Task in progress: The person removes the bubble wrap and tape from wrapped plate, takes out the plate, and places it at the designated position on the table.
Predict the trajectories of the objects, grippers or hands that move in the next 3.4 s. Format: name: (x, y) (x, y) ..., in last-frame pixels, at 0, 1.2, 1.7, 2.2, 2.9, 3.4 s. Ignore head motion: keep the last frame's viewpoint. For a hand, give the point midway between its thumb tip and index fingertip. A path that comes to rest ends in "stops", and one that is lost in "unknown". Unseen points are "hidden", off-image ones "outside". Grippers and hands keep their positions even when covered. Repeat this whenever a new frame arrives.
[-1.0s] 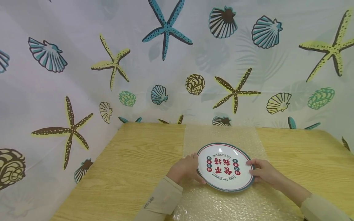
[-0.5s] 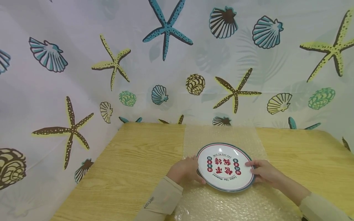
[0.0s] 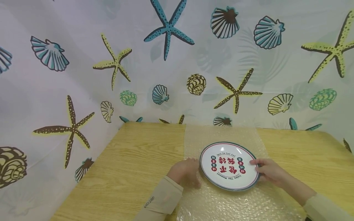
white plate with red characters and blue rim: (230, 166) (238, 160) (243, 157) (246, 156) (251, 153) (254, 152)
right hand: (249, 164) (259, 159) (263, 157) (267, 156) (272, 153) (275, 153)

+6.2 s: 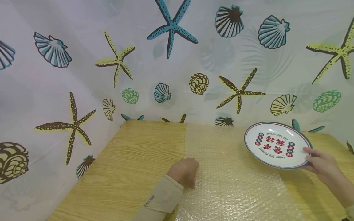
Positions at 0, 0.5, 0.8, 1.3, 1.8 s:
white plate with red characters and blue rim: (278, 145) (282, 145) (284, 145) (288, 146) hidden
right hand: (301, 151) (305, 151) (308, 152) (311, 152) unknown

